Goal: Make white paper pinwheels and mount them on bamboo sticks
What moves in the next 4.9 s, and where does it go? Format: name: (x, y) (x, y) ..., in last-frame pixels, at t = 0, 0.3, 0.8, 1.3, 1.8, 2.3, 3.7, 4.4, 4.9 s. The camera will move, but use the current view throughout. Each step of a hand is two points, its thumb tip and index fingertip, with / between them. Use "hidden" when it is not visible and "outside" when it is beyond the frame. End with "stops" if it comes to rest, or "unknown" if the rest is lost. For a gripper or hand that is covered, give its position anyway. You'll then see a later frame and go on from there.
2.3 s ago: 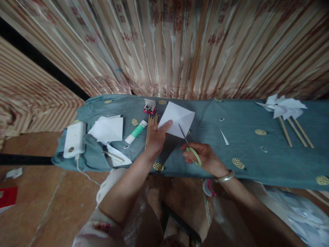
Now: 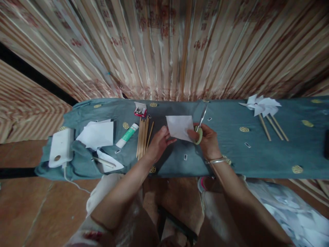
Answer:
white creased paper square: (180, 128) (173, 128) (165, 122) (159, 117) (161, 119) (162, 119) (164, 120) stops
green-handled scissors: (200, 126) (193, 125) (185, 133) (175, 150) (174, 148) (175, 149) (175, 147) stops
left hand: (169, 127)/(177, 129) (181, 137)/(178, 135) (170, 127)/(165, 125) (164, 122)/(160, 120) (165, 124)/(161, 121) (166, 123)/(161, 119) (167, 129)/(164, 130) (169, 130)/(166, 132) (169, 130)/(166, 133)
right hand: (186, 132)/(191, 128) (179, 131)/(185, 128) (174, 139)/(176, 136) (167, 158)/(168, 158) (167, 155)/(169, 156) (168, 154)/(169, 156) (167, 155)/(171, 155) stops

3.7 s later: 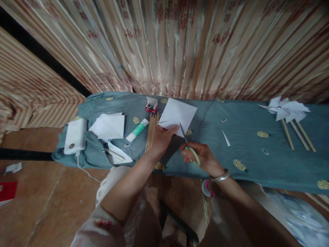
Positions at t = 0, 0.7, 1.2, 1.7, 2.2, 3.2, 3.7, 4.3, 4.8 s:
white creased paper square: (178, 117) (179, 119) (180, 118) (178, 119) (172, 113) (189, 133) (185, 126) (171, 113) (176, 117)
green-handled scissors: (188, 145) (188, 145) (189, 145) (189, 145) (189, 148) (213, 128) (209, 127) (187, 147) (188, 148)
left hand: (180, 126)/(177, 127) (181, 128)/(178, 129) (182, 128)/(178, 131) (182, 128)/(179, 130) (175, 123)/(173, 122) (184, 136)/(181, 138) (184, 126)/(182, 127) (168, 112)/(167, 116) (173, 115)/(172, 120)
right hand: (179, 153)/(181, 153) (180, 153)/(183, 153) (180, 152)/(183, 153) (180, 153)/(184, 153) (181, 154)/(183, 156) (199, 136)/(202, 130) (197, 129)/(197, 130) (180, 153)/(179, 152) (180, 153)/(179, 155)

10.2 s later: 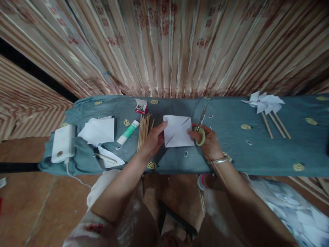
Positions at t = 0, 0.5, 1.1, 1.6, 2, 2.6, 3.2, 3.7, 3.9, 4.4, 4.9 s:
white creased paper square: (178, 131) (173, 124) (158, 115) (163, 117) (163, 117) (163, 117) (162, 117) (164, 120) (165, 120) stops
green-handled scissors: (200, 126) (197, 123) (175, 145) stops
left hand: (169, 123)/(174, 128) (177, 130)/(174, 130) (152, 115)/(154, 113) (158, 115)/(159, 112) (157, 117)/(159, 113) (156, 117)/(159, 111) (154, 118)/(157, 111) (157, 120)/(160, 117) (158, 120)/(161, 118) stops
right hand: (187, 133)/(191, 128) (183, 125)/(187, 126) (174, 148)/(171, 153) (172, 150)/(171, 156) (171, 150)/(172, 156) (170, 151)/(172, 156) stops

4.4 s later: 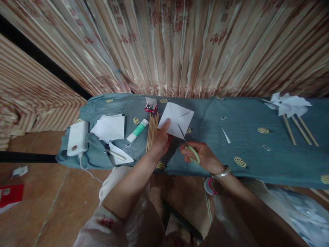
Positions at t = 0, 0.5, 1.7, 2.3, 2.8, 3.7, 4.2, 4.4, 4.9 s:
white creased paper square: (176, 120) (177, 121) (184, 130) (187, 132) (192, 139) (192, 138) (192, 137) stops
green-handled scissors: (188, 145) (187, 145) (223, 134) (240, 130) (237, 134) stops
left hand: (169, 120)/(172, 118) (170, 120)/(173, 118) (179, 125)/(180, 125) (191, 139)/(187, 133) (196, 141)/(193, 140) (181, 142)/(184, 132) (185, 154)/(187, 143) (183, 155)/(184, 144) (151, 135)/(153, 127)
right hand: (179, 152)/(182, 154) (179, 152)/(182, 154) (221, 140)/(226, 132) (238, 139)/(246, 130) (217, 135)/(217, 128) (195, 135)/(199, 124) (198, 135)/(199, 123) (201, 134)/(199, 123) (199, 130)/(198, 121)

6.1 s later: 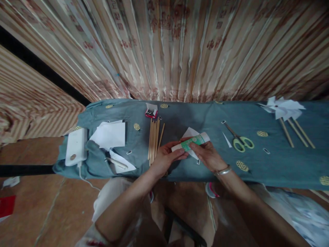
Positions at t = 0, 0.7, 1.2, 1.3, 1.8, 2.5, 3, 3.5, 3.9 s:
green and white glue stick: (194, 141) (207, 134) (214, 132) (216, 133) (219, 129) (207, 132) (205, 133) (204, 131) (202, 130)
white glue stick cap: (176, 149) (151, 131) (145, 134) stops
left hand: (186, 149)/(184, 145) (158, 134)/(155, 128) (150, 135)/(147, 128) (149, 134)/(146, 128) (153, 134)/(152, 124) (199, 166)/(199, 150) stops
right hand: (189, 145)/(185, 143) (208, 131)/(201, 134) (211, 130)/(209, 134) (211, 131)/(211, 135) (211, 132)/(211, 134) (196, 139)/(202, 140) (196, 139)/(203, 140) (194, 138)/(201, 138) (193, 138)/(199, 138)

